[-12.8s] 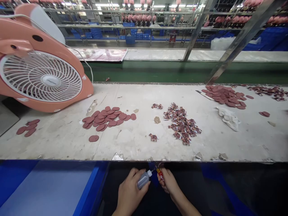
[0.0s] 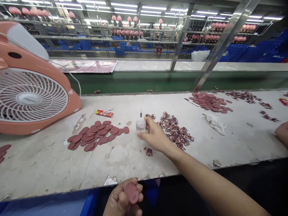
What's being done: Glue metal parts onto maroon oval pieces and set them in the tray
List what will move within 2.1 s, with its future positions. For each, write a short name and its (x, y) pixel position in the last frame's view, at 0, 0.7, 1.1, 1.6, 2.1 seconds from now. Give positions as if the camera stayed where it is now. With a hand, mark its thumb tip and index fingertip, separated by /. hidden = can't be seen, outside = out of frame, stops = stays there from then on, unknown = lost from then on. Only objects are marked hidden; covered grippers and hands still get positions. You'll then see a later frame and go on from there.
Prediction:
maroon oval piece: hidden (128, 202) (129, 209) outside outside
small metal part: hidden (148, 157) (149, 171) (140, 208) outside
right hand: (140, 134)/(139, 122) (151, 154)/(149, 156) (149, 174)/(146, 168) outside/(138, 210) outside

